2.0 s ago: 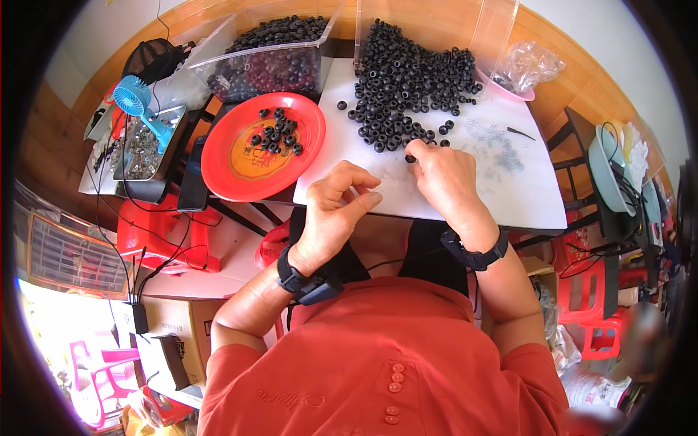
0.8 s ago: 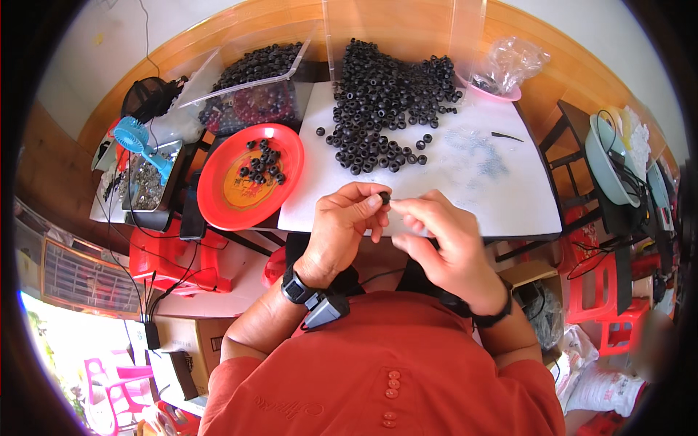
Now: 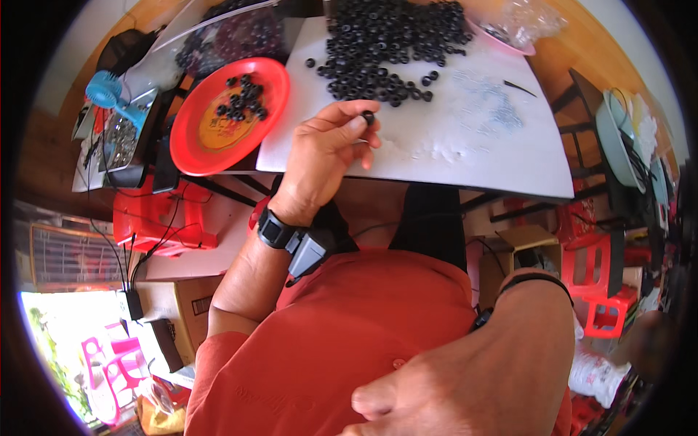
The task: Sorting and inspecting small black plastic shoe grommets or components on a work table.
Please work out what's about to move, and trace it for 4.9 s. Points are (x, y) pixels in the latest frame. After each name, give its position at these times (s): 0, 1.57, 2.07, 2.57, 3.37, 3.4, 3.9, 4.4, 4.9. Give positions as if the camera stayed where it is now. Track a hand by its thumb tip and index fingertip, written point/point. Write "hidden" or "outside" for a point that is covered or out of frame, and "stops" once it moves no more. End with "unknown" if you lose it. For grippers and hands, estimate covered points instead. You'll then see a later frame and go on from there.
round black plastic bead: (368, 118) (392, 133) (392, 137) (392, 134) (395, 140) (395, 140) (397, 143) (426, 128) (426, 133)
pile of black plastic beads: (382, 46) (382, 46) (382, 46) (382, 46) (382, 46) (382, 46) (382, 46) (382, 46) (399, 40)
left hand: (361, 119)/(376, 108) (390, 134)/(398, 124) stops
right hand: outside (427, 118)/(432, 114) (397, 129)/(405, 127) (430, 149)/(430, 117) (484, 155)/(486, 153) (484, 154)/(486, 153) (497, 152)/(494, 146) (492, 87)/(485, 84) (459, 8)/(452, 8)

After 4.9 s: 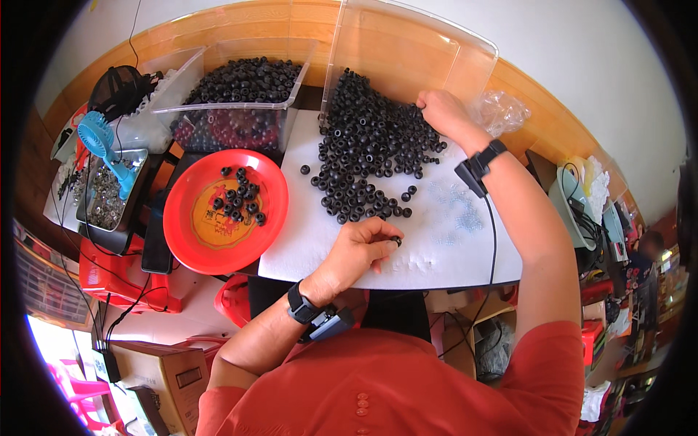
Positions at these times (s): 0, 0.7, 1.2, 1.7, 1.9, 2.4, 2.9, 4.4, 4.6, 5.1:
pile of black plastic beads: (371, 142) (370, 152) (368, 151) (365, 152) (365, 154) (362, 154) (364, 152) (362, 152) (361, 150) (366, 152)
right hand: (427, 108)/(420, 106) (387, 114)/(397, 112) (383, 121)/(386, 120) (376, 141)/(371, 140) (378, 147)/(369, 143) (376, 156)/(366, 146) (416, 211)/(408, 196) (394, 191)/(392, 184) (399, 177)/(396, 171) (414, 124)/(410, 121)

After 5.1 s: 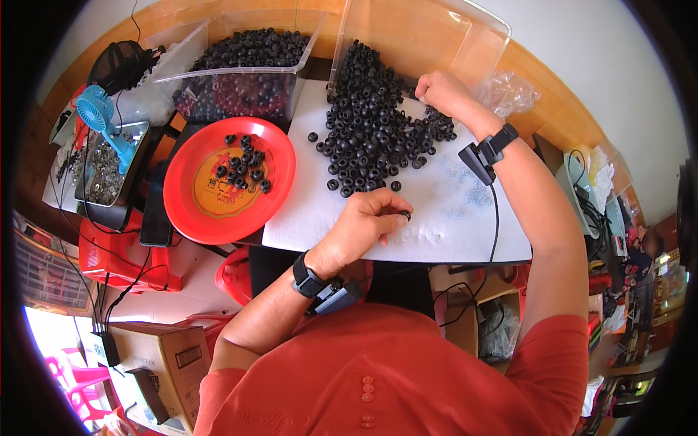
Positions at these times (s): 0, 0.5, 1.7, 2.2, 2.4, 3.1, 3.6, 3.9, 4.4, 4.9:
round black plastic bead: (405, 216) (406, 217) (392, 202) (392, 208) (393, 208) (393, 203) stops
small black plastic cap: hidden hidden hidden hidden hidden (409, 229) (408, 227) (417, 216) (404, 202) (405, 196)
left hand: (402, 221)/(408, 213) (403, 222)/(410, 214) (391, 203)/(398, 196) stops
right hand: (423, 97)/(419, 94) (406, 113)/(402, 112) (410, 239)/(409, 239) (404, 235)/(404, 231) (409, 236)/(410, 233) (417, 235)/(414, 228) (420, 230)/(417, 230) (423, 221)/(424, 217) (409, 203)/(411, 197) (409, 198)/(409, 191)

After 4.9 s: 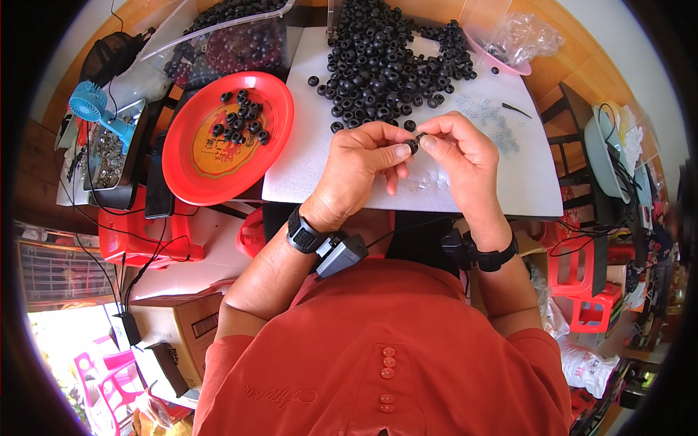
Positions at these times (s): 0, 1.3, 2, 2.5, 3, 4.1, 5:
right hand: (425, 139)/(424, 131) (421, 136)/(419, 129) (419, 137)/(417, 130) (419, 143)/(419, 136) (421, 156)/(423, 147) (401, 156)/(409, 142) (425, 148)/(413, 137)

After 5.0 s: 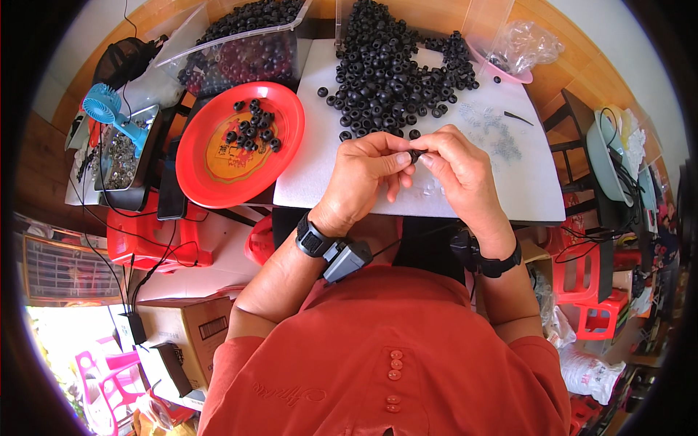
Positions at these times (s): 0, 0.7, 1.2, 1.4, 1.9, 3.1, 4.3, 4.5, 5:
small black plastic cap: (419, 153) (412, 140) (428, 136) (418, 144) (415, 144) (414, 147) hidden hidden hidden
left hand: (405, 153)/(412, 149) (404, 150)/(411, 147) (408, 150)/(413, 147) (409, 150)/(414, 146) (410, 151)/(413, 147) (408, 150)/(411, 148) (414, 158)/(416, 166) (414, 160)/(416, 170) (252, 174)/(253, 165)
right hand: (429, 156)/(418, 146) (416, 143)/(411, 133) (431, 139)/(431, 128) (426, 146)/(423, 137) (420, 143)/(420, 138) (425, 151)/(421, 141) (411, 164)/(425, 158) (406, 168)/(422, 172) (398, 169)/(410, 155)

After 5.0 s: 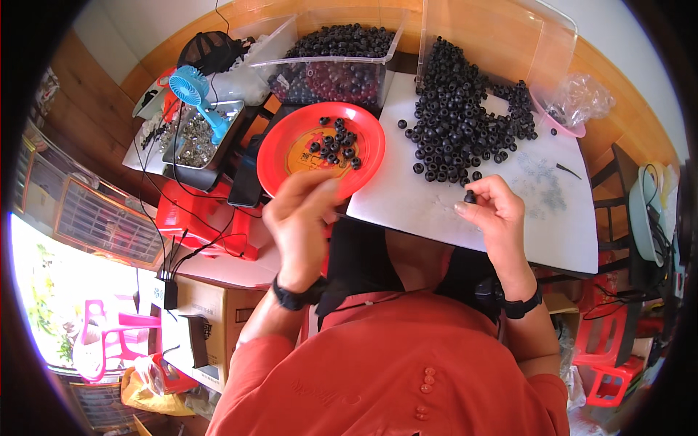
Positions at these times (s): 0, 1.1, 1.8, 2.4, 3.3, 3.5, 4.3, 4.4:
round black plastic bead: (470, 197) (319, 196) hidden hidden hidden hidden hidden hidden
red plastic plate: (321, 153) (304, 165) (324, 0) (351, 69) (309, 172) (305, 164) (312, 162) (312, 162)
left hand: (330, 184)/(332, 177) (257, 205)/(262, 200) (277, 194)/(292, 209) (238, 193)/(272, 193) (246, 175)/(237, 156) (256, 165)/(242, 146) (455, 163)/(431, 132) (455, 137)/(432, 112)
right hand: (459, 204)/(470, 193) (371, 198)/(363, 187) (360, 11)/(365, 15) (446, 135)/(451, 128) (431, 222)/(431, 212) (443, 233)/(444, 227) (493, 80)/(492, 80) (485, 49)/(485, 50)

